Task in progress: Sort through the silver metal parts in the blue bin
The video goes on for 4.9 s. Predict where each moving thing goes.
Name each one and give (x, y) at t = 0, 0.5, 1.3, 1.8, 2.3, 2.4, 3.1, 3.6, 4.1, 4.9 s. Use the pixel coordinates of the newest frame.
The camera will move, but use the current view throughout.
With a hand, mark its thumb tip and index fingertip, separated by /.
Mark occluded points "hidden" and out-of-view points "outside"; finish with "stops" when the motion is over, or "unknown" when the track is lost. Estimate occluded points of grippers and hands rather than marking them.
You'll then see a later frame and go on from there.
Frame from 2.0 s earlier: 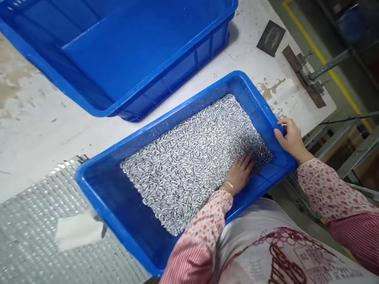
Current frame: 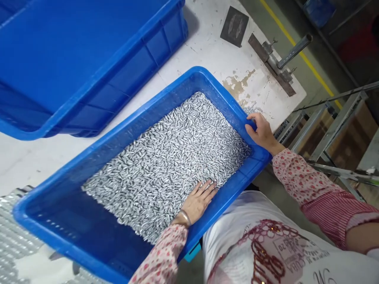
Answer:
left hand: (211, 200)/(218, 190) (170, 206)/(168, 193) (174, 225)/(182, 214) (199, 182)/(199, 176) (201, 176)/(200, 176) (205, 178)/(204, 177) (186, 204)/(173, 198) (174, 197)/(149, 197) (216, 157)/(199, 147) (204, 167)/(210, 159)
right hand: (247, 126)/(246, 120) (248, 125)/(247, 121) (247, 124)/(246, 119) (249, 125)/(247, 120) (249, 126)/(248, 121) (243, 139)/(242, 135) (246, 115)/(246, 115) (248, 107)/(246, 110) (240, 123)/(239, 109) (240, 123)/(238, 109)

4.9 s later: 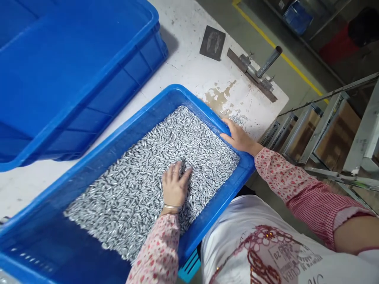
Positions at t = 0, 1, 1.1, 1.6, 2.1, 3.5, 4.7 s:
left hand: (191, 180)/(197, 171) (225, 161)/(225, 149) (222, 171)/(226, 160) (119, 189)/(90, 199) (185, 150)/(172, 140) (152, 266)/(157, 255) (199, 202)/(203, 191)
right hand: (222, 134)/(218, 120) (220, 133)/(217, 119) (220, 133)/(217, 119) (221, 134)/(220, 120) (223, 135)/(225, 120) (225, 132)/(227, 116) (220, 133)/(220, 116)

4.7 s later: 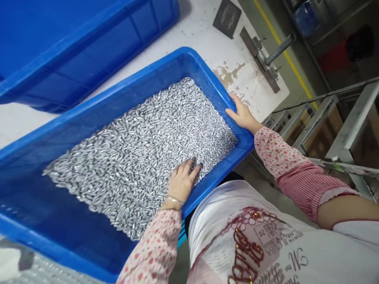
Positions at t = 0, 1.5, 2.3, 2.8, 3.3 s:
left hand: (196, 175)/(201, 166) (195, 144)/(183, 134) (171, 186)/(171, 183) (216, 227)/(217, 225) (252, 216)/(251, 212)
right hand: (225, 110)/(227, 94) (226, 111)/(225, 95) (251, 116)/(252, 106) (245, 203)/(243, 203) (267, 218)/(266, 217)

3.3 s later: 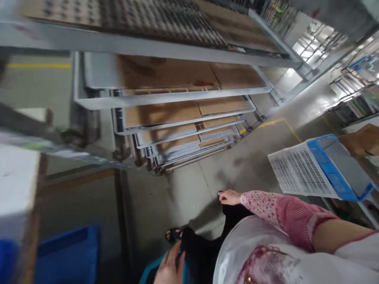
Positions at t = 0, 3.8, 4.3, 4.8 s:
silver textured sheet with brown cardboard backing: hidden (181, 159) (181, 162) (189, 170)
left hand: (180, 253)/(182, 243) (162, 170)/(165, 170) unknown
right hand: (222, 202)/(220, 203) (201, 149)/(201, 150) (202, 153)/(203, 154) (212, 179)/(212, 181)

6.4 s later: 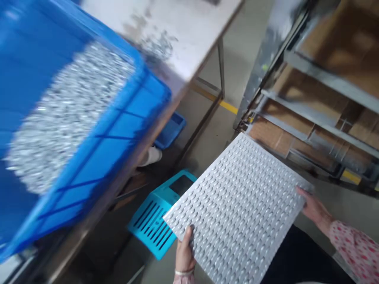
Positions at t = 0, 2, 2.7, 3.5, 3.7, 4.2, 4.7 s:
silver textured sheet with brown cardboard backing: (238, 211) outside outside (55, 136) (72, 141) (49, 140) (50, 137)

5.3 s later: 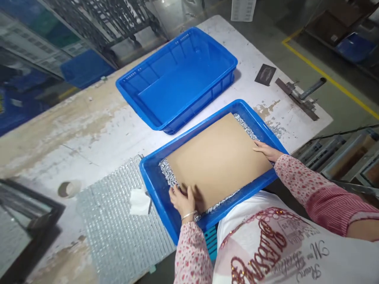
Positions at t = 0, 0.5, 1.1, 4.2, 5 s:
silver textured sheet with brown cardboard backing: (218, 160) (223, 161) (217, 161) (207, 162) (239, 206)
left hand: (187, 186)/(174, 184) (205, 158)/(192, 151) (231, 164)/(221, 152) (184, 201)/(179, 195) unknown
right hand: (253, 149)/(248, 143) (258, 151)/(252, 146) (253, 150)/(246, 146) (250, 145)/(246, 140) (266, 145)/(258, 139)

